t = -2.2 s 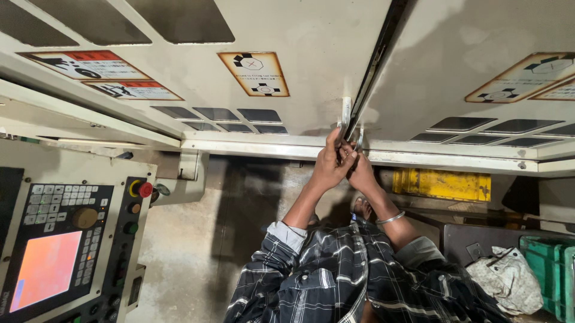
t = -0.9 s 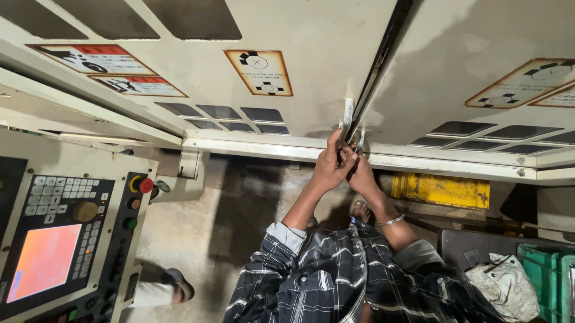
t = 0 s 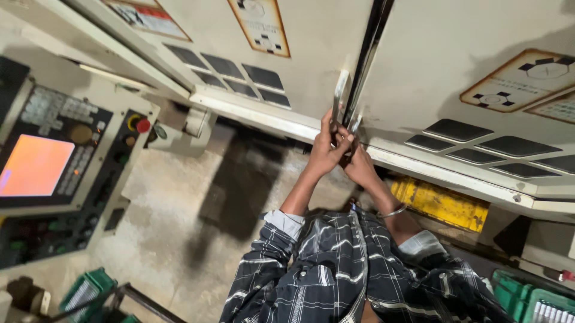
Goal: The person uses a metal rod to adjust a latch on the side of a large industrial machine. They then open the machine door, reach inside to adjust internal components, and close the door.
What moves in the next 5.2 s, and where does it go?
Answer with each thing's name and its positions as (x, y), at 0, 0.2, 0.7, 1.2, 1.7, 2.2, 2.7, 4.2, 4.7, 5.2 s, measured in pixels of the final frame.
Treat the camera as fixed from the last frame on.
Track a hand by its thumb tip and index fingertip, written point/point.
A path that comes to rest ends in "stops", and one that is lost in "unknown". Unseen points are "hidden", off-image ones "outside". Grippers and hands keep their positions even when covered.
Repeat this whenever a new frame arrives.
left hand: (351, 138)/(335, 106) (331, 144)/(319, 120) (290, 152)/(321, 142) (303, 152)/(336, 140) (293, 140)/(331, 136) (311, 141)/(350, 139) (311, 138)/(340, 149) (335, 155)/(341, 173) (339, 156)/(331, 144) (353, 181)/(359, 164)
right hand: (339, 154)/(342, 127) (337, 170)/(348, 143) (329, 173)/(315, 183) (332, 173)/(325, 176) (340, 175)/(327, 177) (337, 163)/(332, 162) (344, 160)/(330, 171) (337, 162)/(327, 157) (338, 163)/(350, 148) (330, 176)/(324, 157)

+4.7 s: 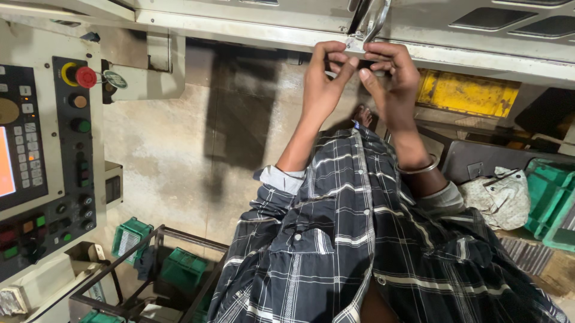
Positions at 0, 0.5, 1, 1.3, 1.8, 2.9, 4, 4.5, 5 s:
left hand: (356, 59)/(344, 45) (379, 92)/(387, 68) (399, 102)/(396, 71) (386, 91)/(382, 74) (363, 95)/(367, 89) (377, 88)/(403, 79) (359, 100)/(371, 104) (362, 100)/(369, 108) (378, 113)/(379, 111)
right hand: (357, 70)/(371, 46) (351, 93)/(339, 67) (363, 117)/(324, 97) (351, 116)/(322, 102) (347, 104)/(314, 85) (316, 114)/(328, 109) (318, 143)/(321, 123) (336, 117)/(334, 118) (344, 115)/(339, 108)

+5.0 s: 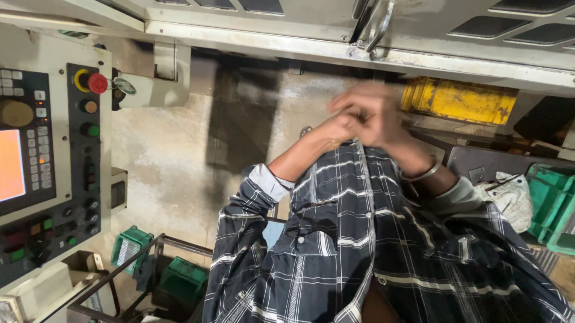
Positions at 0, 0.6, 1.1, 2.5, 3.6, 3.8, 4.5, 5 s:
left hand: (377, 116)/(378, 114) (385, 164)/(384, 139) (388, 169)/(377, 146) (379, 151)/(365, 126) (383, 90)/(379, 85) (375, 121)/(380, 64) (383, 109)/(394, 87) (384, 106)/(389, 81)
right hand: (343, 116)/(338, 110) (385, 66)/(359, 87) (394, 79)/(372, 106) (371, 110)/(364, 102) (361, 95)/(354, 85) (374, 92)/(365, 70) (371, 99)/(369, 84) (349, 114)/(349, 99)

